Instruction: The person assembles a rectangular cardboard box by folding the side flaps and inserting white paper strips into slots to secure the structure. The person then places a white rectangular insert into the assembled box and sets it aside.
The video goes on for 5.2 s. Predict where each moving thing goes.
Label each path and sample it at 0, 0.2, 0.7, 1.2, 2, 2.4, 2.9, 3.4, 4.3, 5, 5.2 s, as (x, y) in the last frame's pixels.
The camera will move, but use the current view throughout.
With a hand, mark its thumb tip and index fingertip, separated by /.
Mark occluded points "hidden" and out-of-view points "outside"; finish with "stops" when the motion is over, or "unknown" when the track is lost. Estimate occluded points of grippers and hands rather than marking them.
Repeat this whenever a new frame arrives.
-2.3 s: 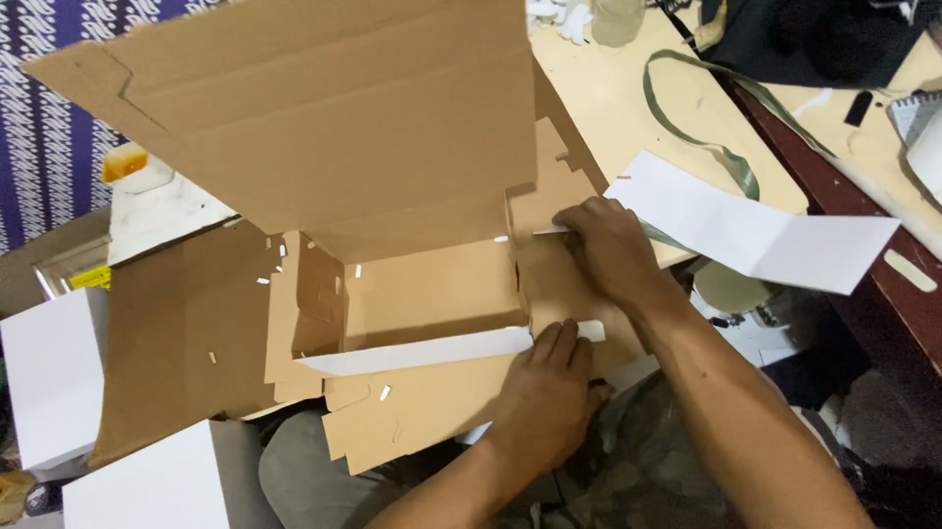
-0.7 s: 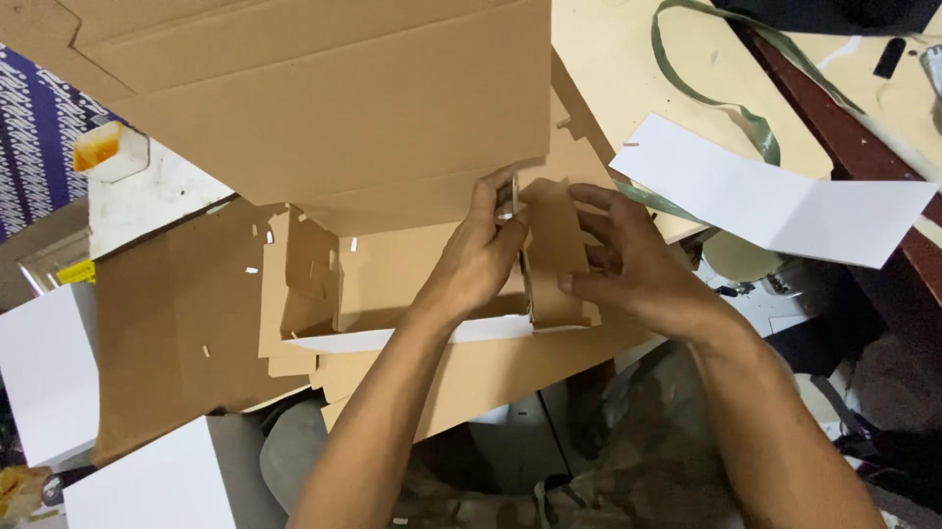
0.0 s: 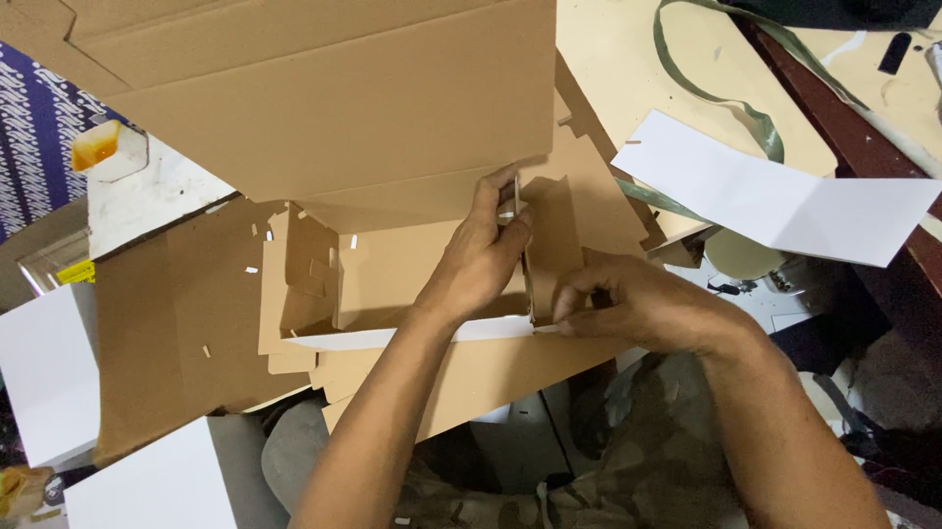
brown and white cardboard box with lid: (405, 213) (405, 212) (404, 209) (402, 210) (396, 216) (396, 219) (397, 220) (405, 201) (455, 193) (415, 179) (396, 201)
left hand: (526, 222)/(517, 170) (533, 222)/(517, 171) (528, 220)/(516, 171) (529, 219)/(518, 174) (517, 209)/(512, 167) (520, 208)/(512, 165) (519, 210)/(512, 168) (523, 214)/(519, 172) (606, 319)/(600, 270) (542, 301)/(548, 293) (438, 294)/(459, 290)
right hand: (555, 326)/(558, 328) (537, 328)/(548, 291) (550, 249)/(550, 166) (528, 226)/(511, 193) (512, 256)/(517, 187) (529, 326)/(525, 225) (528, 311)/(529, 228) (527, 259)/(536, 203) unknown

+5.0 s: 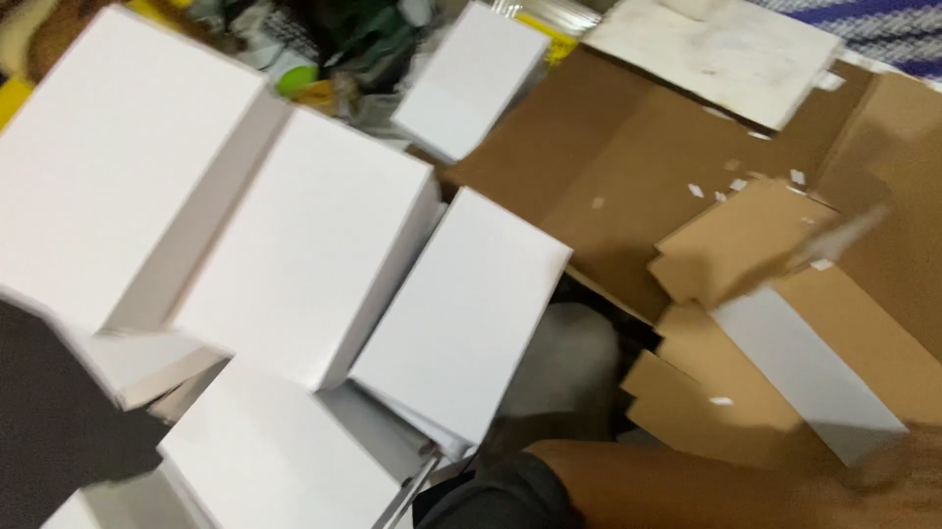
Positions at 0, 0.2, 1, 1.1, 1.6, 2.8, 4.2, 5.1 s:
brown and white cardboard box with lid: (890, 272) (885, 280) outside outside outside (941, 318) outside outside
left hand: (868, 485)/(871, 482) (867, 403)/(899, 427) outside outside outside/(895, 137) outside/(902, 265) outside outside

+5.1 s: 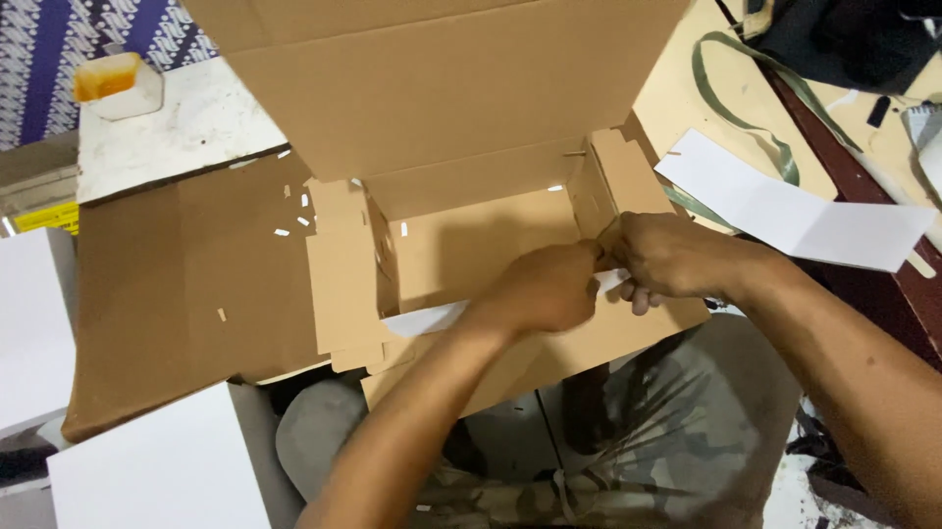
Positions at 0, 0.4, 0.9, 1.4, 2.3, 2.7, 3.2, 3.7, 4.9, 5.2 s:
brown and white cardboard box with lid: (471, 184) (479, 186) (481, 183) (484, 185) (470, 179) (486, 178) (545, 164) stops
left hand: (600, 291)/(599, 276) (632, 276)/(621, 263) (622, 292)/(618, 275) (596, 295)/(591, 307) (589, 291)/(594, 287) (417, 193)/(413, 191) (403, 238)/(360, 214) (409, 248)/(393, 252) (420, 300)/(378, 254) (395, 237)/(357, 222)
right hand: (598, 263)/(618, 293) (600, 263)/(613, 298) (600, 248)/(608, 276) (616, 249)/(613, 248) (581, 173)/(587, 174) (587, 178)/(595, 189) (641, 156)/(661, 161) stops

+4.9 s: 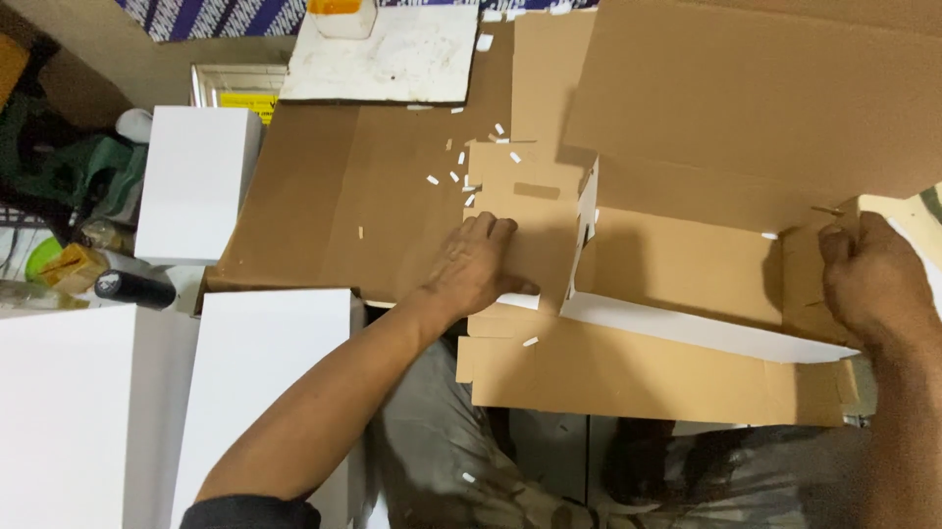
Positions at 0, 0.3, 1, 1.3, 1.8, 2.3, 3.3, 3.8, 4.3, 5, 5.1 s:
left hand: (537, 290)/(511, 233) (530, 223)/(500, 197) (553, 204)/(557, 192) (563, 199)/(568, 192) (587, 189)/(579, 184) (589, 190)/(585, 195) (560, 320)/(563, 307) (542, 318)/(539, 314) (567, 317)/(565, 311) (573, 303)/(559, 267) (575, 299)/(560, 274)
right hand: (834, 231)/(841, 249) (836, 227)/(842, 243) (601, 225)/(596, 207) (608, 231)/(597, 207) (611, 239)/(600, 215) (604, 249)/(593, 215) (609, 225)/(597, 188) stops

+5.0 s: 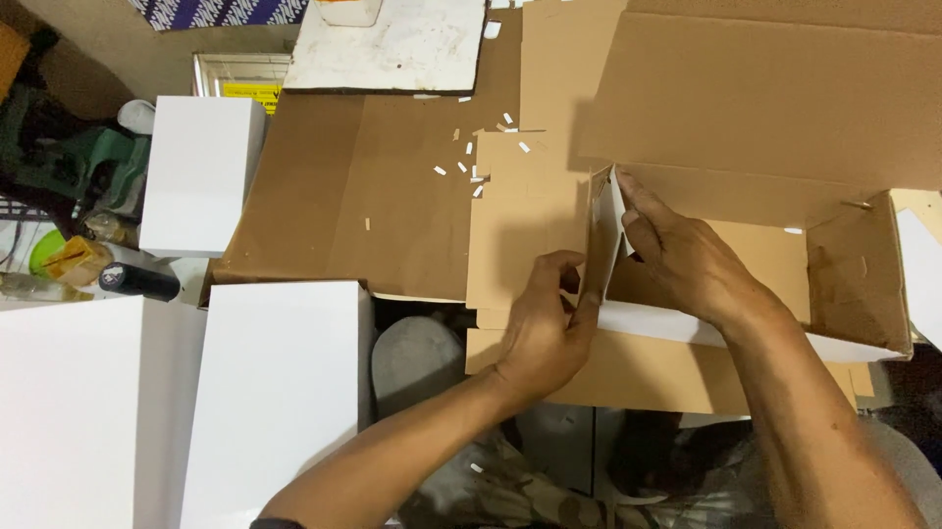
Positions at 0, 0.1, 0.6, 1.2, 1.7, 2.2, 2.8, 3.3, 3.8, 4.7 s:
left hand: (588, 291)/(573, 255) (590, 288)/(575, 262) (595, 230)/(592, 229) (564, 216)/(577, 188) (566, 225)/(576, 191) (569, 223)/(579, 188) (598, 175)/(589, 195) (611, 192)/(585, 183) (598, 307)/(611, 294) (587, 314)/(600, 292)
right hand: (626, 210)/(615, 175) (626, 210)/(615, 176) (624, 213)/(615, 173) (637, 230)/(625, 191) stops

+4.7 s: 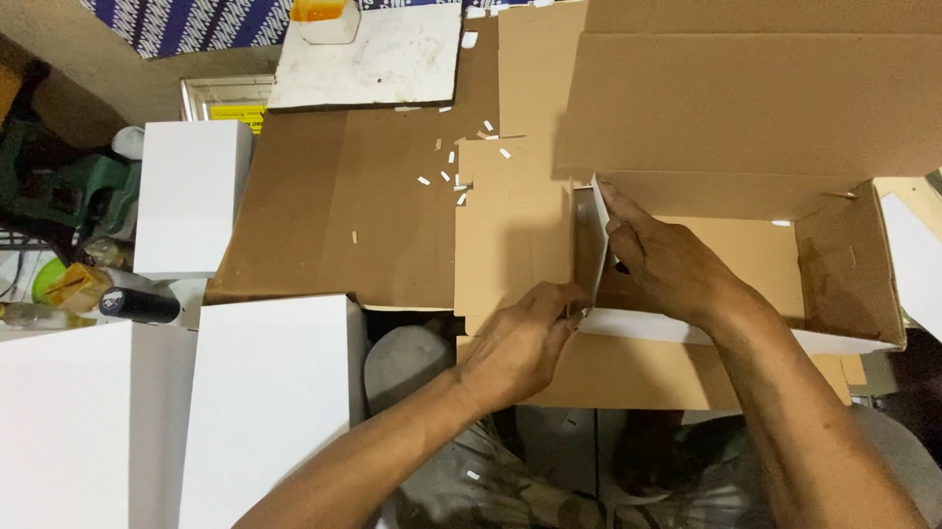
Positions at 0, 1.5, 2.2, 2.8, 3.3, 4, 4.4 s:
brown and white cardboard box with lid: (721, 198) (744, 206) (746, 208) (738, 191) (749, 191) (703, 216) (713, 214)
left hand: (570, 317)/(582, 294) (584, 314)/(592, 288) (593, 332)/(616, 299) (629, 323)/(622, 312) (626, 244)/(591, 211) (580, 215)/(559, 175) (606, 205)/(569, 179)
right hand: (611, 231)/(601, 189) (607, 310)/(595, 304) (610, 316)/(606, 333) (633, 340)/(636, 335) (642, 332)/(633, 326) outside/(938, 255) (877, 240)/(854, 218)

